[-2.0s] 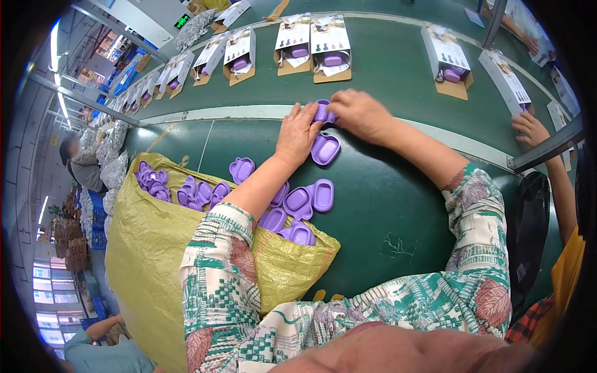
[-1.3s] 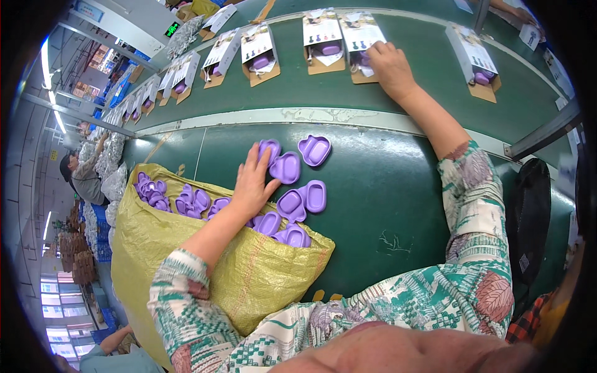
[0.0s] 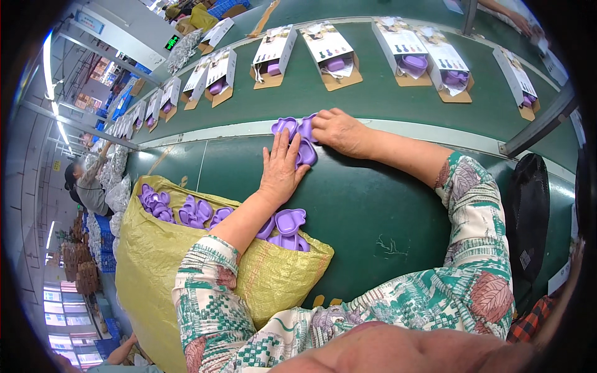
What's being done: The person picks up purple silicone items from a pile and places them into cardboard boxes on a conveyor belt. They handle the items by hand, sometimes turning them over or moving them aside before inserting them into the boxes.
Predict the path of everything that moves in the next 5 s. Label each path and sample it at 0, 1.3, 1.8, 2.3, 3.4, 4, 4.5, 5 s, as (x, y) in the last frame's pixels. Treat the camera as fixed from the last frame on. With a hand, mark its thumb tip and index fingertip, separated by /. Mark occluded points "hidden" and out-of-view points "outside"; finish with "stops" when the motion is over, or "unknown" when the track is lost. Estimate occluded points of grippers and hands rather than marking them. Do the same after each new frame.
purple silicone item: (311, 128) (340, 64) (471, 89) (471, 89) (471, 89) (471, 89) (471, 89) hidden
purple silicone item: (285, 129) (326, 97) (353, 96) (331, 69) (406, 69) stops
purple silicone item: (304, 152) (302, 125) (302, 125) (302, 125) (322, 62) (375, 60) stops
purple silicone item: (267, 226) (274, 214) (279, 156) (279, 140) (267, 143) (267, 120) (280, 115) (296, 108)
purple silicone item: (290, 220) (290, 220) (290, 220) (290, 220) (290, 220) (282, 192) (325, 73) (370, 66)
purple silicone item: hidden hidden (276, 209) (276, 209) (278, 179) (278, 141) stops
left hand: (306, 168)/(298, 134) (272, 236)/(273, 203) (281, 151)/(275, 134) (285, 156)/(273, 131) (277, 196)/(274, 167) (269, 139)/(259, 123) (280, 150)/(271, 129) (280, 151)/(271, 130)
right hand: (322, 139)/(319, 132) (350, 70)/(350, 66) (361, 109)/(358, 101) (337, 68)/(335, 64) (332, 67)/(331, 65) (311, 193)/(302, 176) (339, 80)/(335, 74) (306, 120)/(306, 113)

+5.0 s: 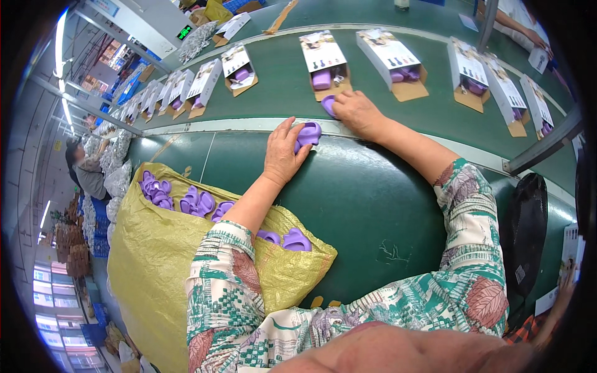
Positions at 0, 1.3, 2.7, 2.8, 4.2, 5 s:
purple silicone item: (330, 105) (418, 96) hidden hidden hidden hidden
purple silicone item: (309, 135) (314, 145) (413, 81) (413, 81) (413, 81) hidden
purple silicone item: hidden (284, 158) (322, 165) (323, 164) (356, 91) (356, 91)
purple silicone item: hidden hidden (298, 134) (298, 133) (295, 145) (328, 83)
purple silicone item: hidden hidden (297, 154) (298, 154) (291, 164) (288, 160)
purple silicone item: hidden hidden (297, 174) (297, 173) (288, 180) (283, 176)
yellow woven sack: (177, 254) (192, 280) (174, 263) stops
left hand: (308, 147)/(302, 124) (219, 280)/(205, 238) (307, 167)/(292, 143) (306, 167)/(291, 143) (296, 165)/(284, 141) (277, 155)/(259, 140)
right hand: (337, 118)/(338, 111) (320, 160)/(317, 148) (339, 169)/(337, 162) (341, 168)/(338, 162) (315, 128)/(305, 124) (336, 75)/(335, 72)

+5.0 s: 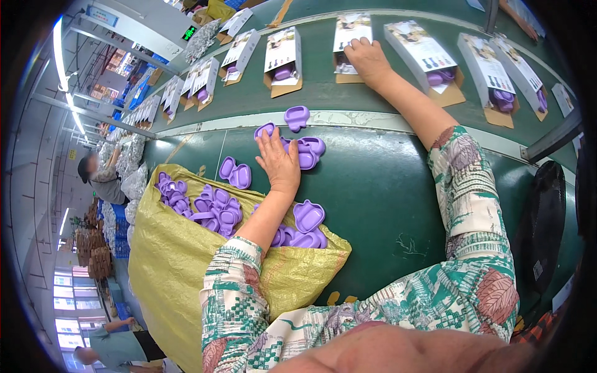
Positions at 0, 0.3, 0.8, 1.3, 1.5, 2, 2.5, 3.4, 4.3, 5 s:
purple silicone item: (349, 63) (423, 75) (423, 75) (423, 75) (423, 75) hidden hidden hidden hidden hidden
purple silicone item: (297, 117) (292, 120) (330, 67) (351, 85) (351, 85) (351, 85) (351, 85) (351, 85) hidden hidden
purple silicone item: (265, 132) (264, 131) (283, 121) (283, 124) (283, 124) (283, 124) (283, 124) (283, 124) (283, 124) (304, 123)
purple silicone item: (313, 146) (313, 146) (313, 146) (313, 146) (313, 146) (313, 146) (313, 146) (359, 89) (435, 75) (435, 75)
purple silicone item: (306, 159) (306, 159) (306, 159) (305, 171) (306, 165) (306, 144) (354, 54) (414, 54) (414, 54) hidden
purple silicone item: hidden hidden hidden hidden hidden hidden (308, 155) (321, 124) (374, 60) (431, 71)
purple silicone item: hidden hidden hidden hidden hidden hidden (319, 164) (324, 156) (324, 156) (337, 138)
purple silicone item: hidden hidden hidden hidden hidden hidden hidden (293, 137) (313, 126) (320, 139)
purple silicone item: hidden hidden hidden hidden hidden hidden hidden (306, 153) (326, 159) (326, 159)
purple silicone item: hidden hidden hidden hidden hidden hidden hidden (310, 175) (330, 166) (328, 185)
purple silicone item: hidden hidden hidden hidden hidden hidden hidden (301, 194) (316, 183) (310, 195)
left hand: (296, 143)/(277, 128) (293, 142)/(277, 131) (307, 146)/(297, 128) (265, 144)/(253, 133) (203, 181)/(198, 180) (236, 195)/(236, 191) (302, 155)/(294, 144) (303, 158)/(287, 141) (318, 168)/(311, 141) (318, 144)/(310, 124)
right hand: (352, 57)/(350, 55) (305, 121)/(301, 116) (340, 63)/(339, 59) (333, 172)/(321, 163) (333, 167)/(325, 159) (327, 149)/(323, 145) (363, 59)/(360, 57) (364, 100)/(366, 88) (382, 61)/(379, 57) (366, 139)/(364, 135)

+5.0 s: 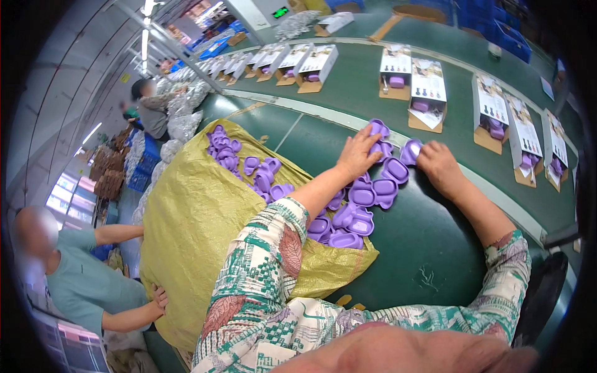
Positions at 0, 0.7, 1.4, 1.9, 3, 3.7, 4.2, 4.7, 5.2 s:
purple silicone item: (377, 129) (385, 131) (459, 109) (493, 122) hidden hidden hidden hidden hidden
purple silicone item: (411, 152) (470, 147) (501, 145) (501, 145) hidden hidden hidden hidden hidden
purple silicone item: (382, 149) (379, 153) (392, 155) (382, 142) (372, 142) (385, 139) (409, 140) (456, 117) (551, 187)
purple silicone item: (395, 171) (395, 171) (409, 178) (395, 157) (457, 124) (457, 124) (457, 124) hidden hidden
purple silicone item: (384, 191) (384, 191) (400, 197) (386, 180) (386, 180) (452, 115) (481, 132) stops
purple silicone item: (362, 194) (362, 194) (375, 211) (368, 186) (357, 180) (357, 180) (383, 176) (387, 185) (400, 158)
purple silicone item: hidden hidden hidden hidden (330, 196) (330, 196) (354, 191) (381, 168) (381, 168)
purple silicone item: hidden hidden hidden hidden hidden hidden hidden (362, 185) (376, 158)
left hand: (377, 153)/(375, 133) (376, 159)/(379, 136) (381, 214)/(400, 185) (381, 180)/(388, 154) (370, 170)/(376, 156) (367, 168)/(375, 155) (393, 164)/(399, 150) (353, 218)/(370, 187) (372, 182)/(383, 157)
right hand: (423, 165)/(422, 161) (447, 127)/(444, 120) (464, 113)/(462, 109) (406, 178)/(400, 163) (408, 184)/(408, 170) (455, 124)/(454, 119) (408, 156)/(405, 148) (455, 123)/(456, 116) (409, 176)/(407, 169)

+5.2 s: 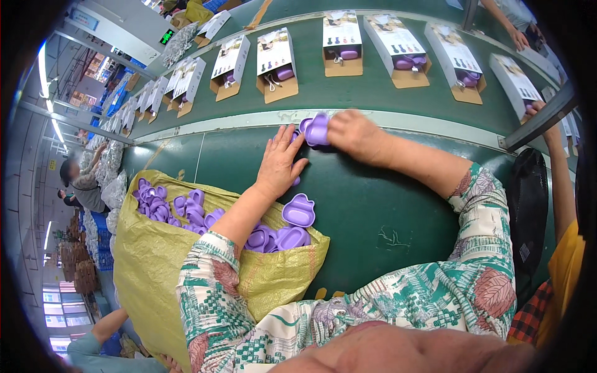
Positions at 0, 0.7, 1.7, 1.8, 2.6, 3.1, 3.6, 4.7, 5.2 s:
purple silicone item: (318, 130) (460, 72) (460, 72) (460, 72) hidden hidden hidden hidden hidden
purple silicone item: (306, 127) (322, 106) (412, 75) (412, 75) (412, 75) hidden hidden hidden hidden
purple silicone item: (297, 137) (295, 114) (295, 114) (295, 114) (295, 114) (282, 93) (326, 67) stops
purple silicone item: (295, 178) (295, 141) (291, 143) (291, 140) (352, 59) (387, 67) (387, 67) (387, 67) hidden
purple silicone item: hidden hidden hidden hidden (264, 121) (249, 112) (249, 112) (287, 95) (308, 65)
purple silicone item: hidden hidden hidden hidden (288, 133) (283, 126) (278, 126) (360, 55) (360, 55)
purple silicone item: hidden hidden hidden hidden (280, 121) (267, 119) (267, 119) (267, 119) (261, 120)
yellow woven sack: (175, 256) (175, 256) (190, 278) (190, 278) (155, 255) stops
left hand: (304, 162)/(304, 133) (256, 181)/(244, 157) (206, 281)/(198, 254) (216, 272)/(201, 242) (276, 157)/(269, 135) (271, 149)/(264, 135) unknown
right hand: (338, 142)/(333, 135) (335, 115)/(330, 109) (306, 159)/(296, 151) (305, 157)/(299, 148) (353, 63)/(353, 59) (295, 105)/(292, 101) (297, 120)/(288, 114) (299, 100)/(297, 94) (282, 114)/(275, 111)

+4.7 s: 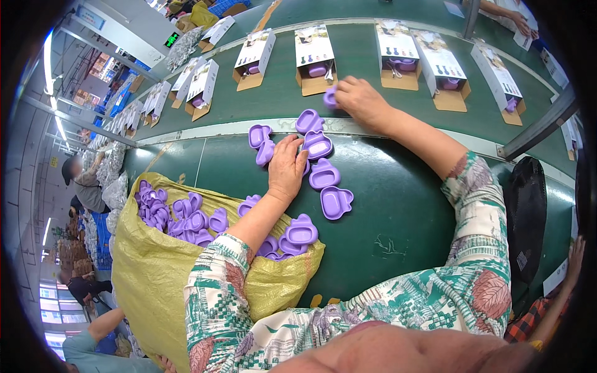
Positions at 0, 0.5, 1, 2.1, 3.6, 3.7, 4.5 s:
purple silicone item: (336, 202) (336, 202) (336, 202) (336, 202) (336, 202) (336, 202) (289, 103)
purple silicone item: (332, 98) (352, 69) (352, 69) (352, 69) hidden hidden hidden
purple silicone item: (309, 122) (305, 122) (317, 117) (475, 77) (475, 77) (475, 77) hidden
purple silicone item: (317, 145) (317, 145) (317, 145) (303, 101) (401, 86) stops
purple silicone item: (324, 174) (324, 174) (324, 174) (324, 174) (310, 75) (310, 71) (372, 61)
purple silicone item: (259, 136) (259, 136) (259, 136) (259, 136) (237, 136) (238, 135) (247, 127)
purple silicone item: (265, 153) (265, 153) (265, 153) (265, 153) (254, 133) stops
left hand: (307, 153)/(300, 140) (305, 152)/(300, 141) (308, 153)/(303, 143) (307, 153)/(303, 145) (275, 146)/(261, 129) (268, 149)/(253, 132) (264, 152)/(255, 133)
right hand: (340, 104)/(338, 98) (322, 117)/(314, 113) (330, 127)/(329, 118) (315, 106)/(314, 102) (323, 84)/(318, 80) (320, 76)/(315, 73) (302, 107)/(300, 103)

